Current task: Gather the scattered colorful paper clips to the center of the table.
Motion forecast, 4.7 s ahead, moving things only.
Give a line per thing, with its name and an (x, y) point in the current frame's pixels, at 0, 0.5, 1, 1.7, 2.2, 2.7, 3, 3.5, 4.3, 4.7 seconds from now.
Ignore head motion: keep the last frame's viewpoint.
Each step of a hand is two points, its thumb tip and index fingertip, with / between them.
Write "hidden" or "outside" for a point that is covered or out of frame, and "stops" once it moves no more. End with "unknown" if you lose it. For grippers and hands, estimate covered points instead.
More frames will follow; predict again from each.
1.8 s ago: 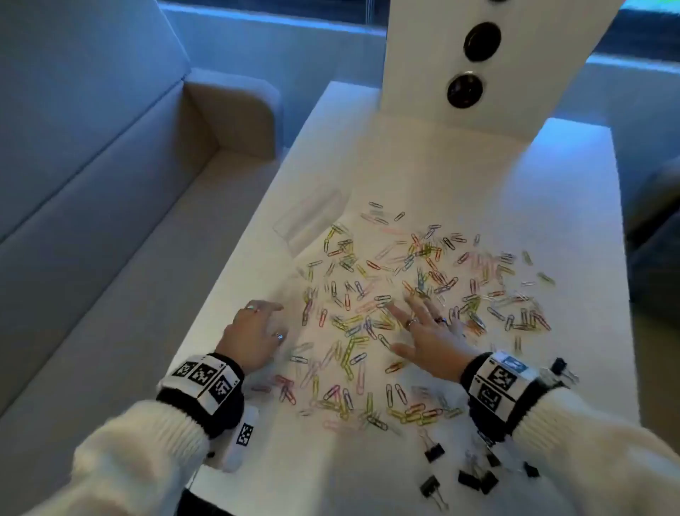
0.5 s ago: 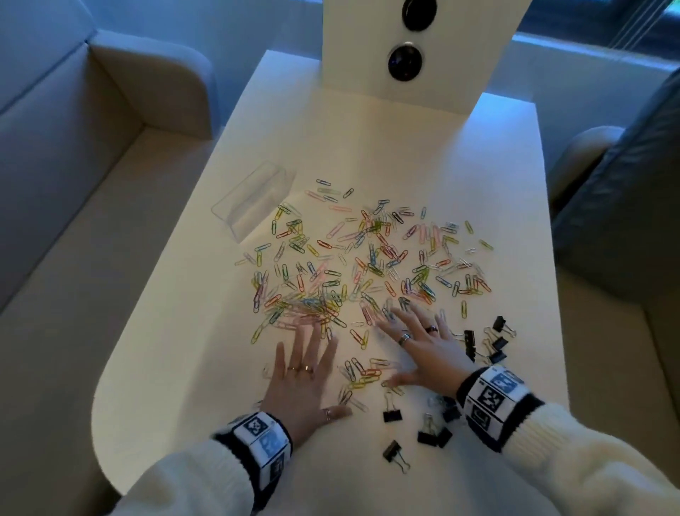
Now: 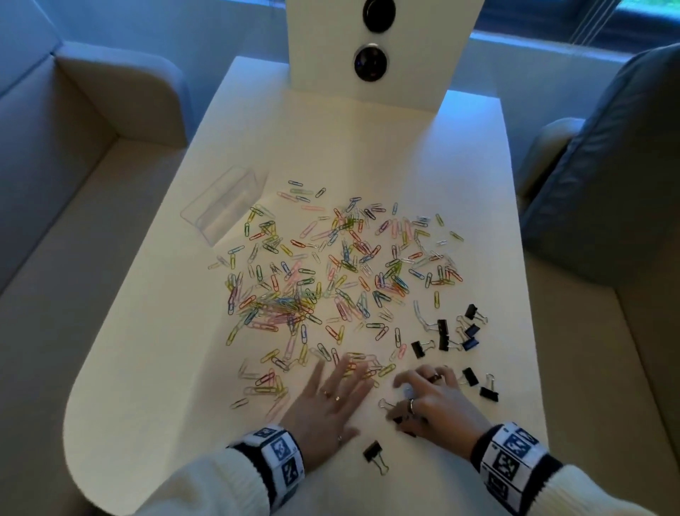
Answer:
pile of colorful paper clips: (331, 289) (330, 285) (328, 280) (335, 266) (332, 256) (348, 274) (343, 277) (333, 284) (319, 302) (297, 305)
left hand: (359, 431)/(363, 373) (408, 396)/(410, 351) (385, 361)/(379, 320) (410, 332)/(402, 299) (385, 286)/(380, 259) (353, 224)/(342, 199) (326, 200)/(315, 177) (312, 206)/(305, 199) (282, 234)/(273, 217) (225, 289)/(231, 275)
right hand: (397, 440)/(395, 429) (427, 385)/(427, 373) (417, 351)/(419, 322) (437, 312)/(428, 288) (416, 274)/(422, 259) (402, 242)/(421, 221) (405, 224)/(419, 203) (383, 208)/(381, 195) (334, 227)/(330, 211) (272, 225)/(264, 205)

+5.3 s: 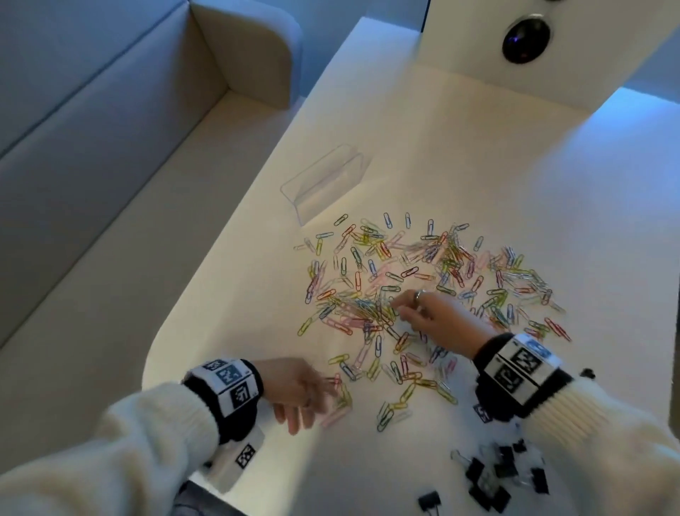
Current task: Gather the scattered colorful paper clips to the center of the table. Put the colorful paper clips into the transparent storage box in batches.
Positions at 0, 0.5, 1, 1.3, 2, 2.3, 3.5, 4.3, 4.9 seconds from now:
transparent plastic storage box: (323, 184) (323, 184) (323, 184) (323, 184) (323, 184) (323, 184) (326, 180) (365, 203) (385, 210)
pile of colorful paper clips: (414, 293) (419, 298) (416, 303) (416, 300) (424, 304) (425, 313) (385, 306) (380, 307) (379, 311)
left hand: (310, 402)/(321, 410) (364, 392)/(370, 382) (345, 282)/(324, 254) (352, 280)/(335, 256) (378, 234)/(370, 210) (408, 255)/(409, 241) (315, 213)/(306, 160) (335, 222)/(354, 179) (354, 226)/(375, 184)
right hand: (396, 307)/(389, 306) (390, 390)/(385, 395) (504, 292)/(527, 281) (484, 291)/(505, 273) (486, 239)/(500, 228) (438, 254)/(435, 254) (412, 295)/(420, 271) (411, 278)/(418, 260) (389, 307)/(399, 291)

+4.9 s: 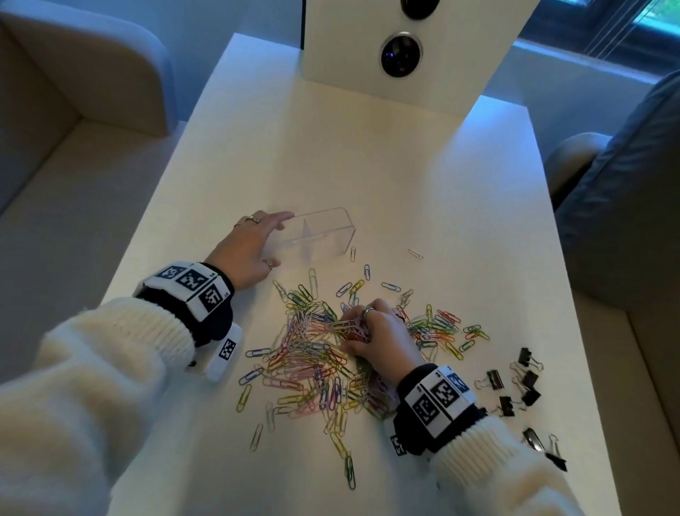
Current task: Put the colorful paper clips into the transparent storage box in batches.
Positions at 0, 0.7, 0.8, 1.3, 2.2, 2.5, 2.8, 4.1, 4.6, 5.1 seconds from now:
transparent plastic storage box: (308, 237) (309, 254) (306, 254) (311, 261) (303, 220) (273, 208) (256, 228) (257, 236) (252, 234) (170, 203)
pile of colorful paper clips: (329, 356) (335, 362) (335, 362) (335, 362) (335, 362) (335, 362) (335, 362) (335, 362) (335, 362) (350, 339)
small bunch of colorful paper clips: (356, 328) (386, 306) (387, 308) (384, 304) (381, 303) (382, 307) (389, 298) (272, 250) (271, 246) (195, 220)
left hand: (278, 262)/(292, 211) (271, 271)/(295, 229) (265, 265)/(296, 222) (316, 253)/(296, 225) (270, 229)/(298, 203) (245, 208)/(259, 183) (246, 215)/(251, 193) (243, 261)/(245, 210) (238, 262)/(238, 210) (152, 241)/(141, 176)
right hand: (337, 344)/(343, 322) (368, 313)/(366, 300) (369, 314)/(367, 302) (368, 309)/(367, 297) (367, 308)/(365, 295) (366, 314)/(366, 299) (375, 305)/(370, 293) (280, 228)/(276, 214) (331, 279)/(307, 247) (187, 400)/(159, 359)

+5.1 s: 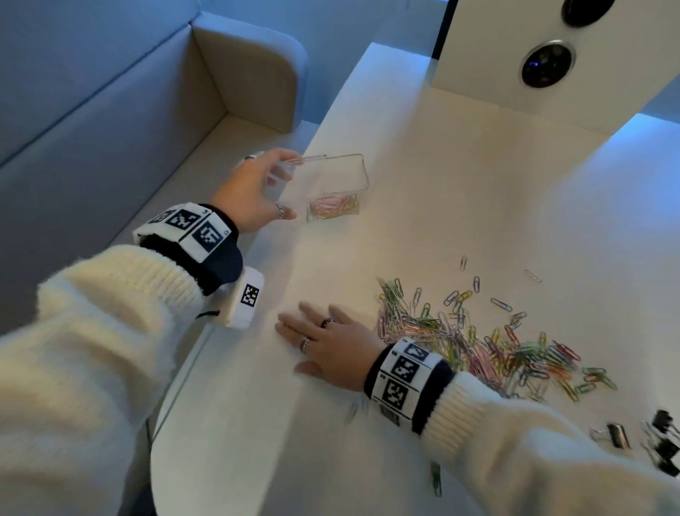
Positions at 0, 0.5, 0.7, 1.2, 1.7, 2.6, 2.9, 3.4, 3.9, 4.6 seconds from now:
transparent plastic storage box: (317, 187) (345, 210) (365, 225) (383, 240) (437, 245) (473, 266) (471, 270) (464, 274) stops
pile of colorful paper clips: (457, 346) (462, 358) (467, 355) (444, 370) (448, 372) (450, 367) (450, 371) (462, 375) stops
small bunch of colorful paper clips: (334, 205) (358, 229) (377, 242) (394, 255) (446, 261) (482, 284) (481, 287) (477, 292) hidden hidden
small bunch of colorful paper clips: hidden hidden hidden hidden hidden (497, 377) (495, 371) (514, 263) (479, 285) hidden
left hand: (298, 218)/(300, 162) (324, 239)/(328, 183) (339, 253)/(347, 199) (357, 270)/(364, 218) (412, 269)/(423, 219) (446, 285)/(465, 240) (444, 287)/(465, 242) stops
right hand: (299, 361)/(281, 321) (356, 427)/(343, 381) (393, 423)/(383, 388) (449, 304)/(459, 272) (503, 305)/(517, 281) (464, 389)/(484, 350) (482, 374)/(479, 358) (502, 265)/(497, 251) (490, 290)/(490, 263) (477, 289)/(468, 293)

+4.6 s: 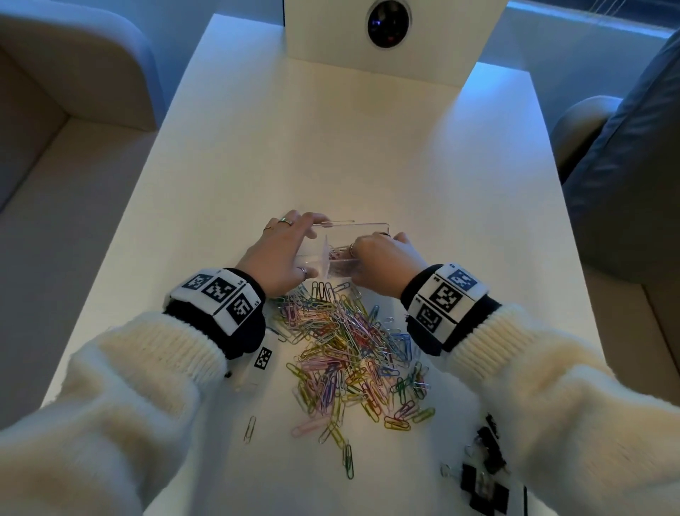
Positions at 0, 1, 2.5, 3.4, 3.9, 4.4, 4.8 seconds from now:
transparent plastic storage box: (336, 247) (338, 246) (338, 246) (338, 246) (338, 246) (338, 253) (327, 260)
pile of colorful paper clips: (348, 356) (339, 345) (363, 356) (373, 369) (342, 379) stops
small bunch of colorful paper clips: hidden hidden hidden hidden (361, 348) (374, 338) (366, 242)
left hand: (320, 272)/(328, 220) (297, 431)/(292, 406) (354, 351)/(327, 306) (359, 363)/(338, 316) (342, 278)/(324, 224) (306, 267)/(327, 214) (298, 275)/(319, 222)
right hand: (355, 262)/(349, 268) (373, 483)/(347, 424) (379, 350)/(380, 309) (365, 374)/(384, 315) (340, 366)/(347, 332) (357, 344)/(354, 331) (356, 249)/(350, 232)

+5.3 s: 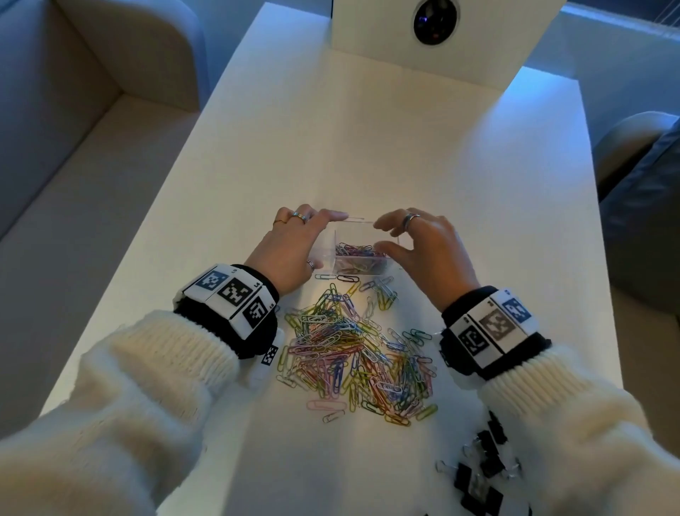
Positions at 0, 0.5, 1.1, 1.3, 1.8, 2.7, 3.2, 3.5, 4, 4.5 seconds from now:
pile of colorful paper clips: (353, 360) (353, 360) (353, 360) (353, 360) (339, 361) (375, 366) (374, 362) (362, 375) stops
small bunch of colorful paper clips: hidden hidden hidden hidden hidden hidden hidden hidden (376, 332) (405, 236)
left hand: (318, 258)/(342, 208) (321, 259)/(341, 209) (317, 256)/(339, 208) (318, 259)/(340, 208) (282, 345)/(254, 297) (374, 380)/(362, 312) (357, 375)/(358, 327) (344, 347)/(359, 311) (340, 262)/(348, 204) (334, 257)/(347, 207)
right hand: (373, 243)/(373, 223) (364, 247)/(367, 257) (345, 252)/(351, 253) (345, 255)/(347, 251) (325, 335)/(327, 295) (395, 352)/(387, 323) (377, 373)/(394, 334) (359, 378)/(357, 315) (367, 343)/(360, 327) (385, 241)/(382, 232)

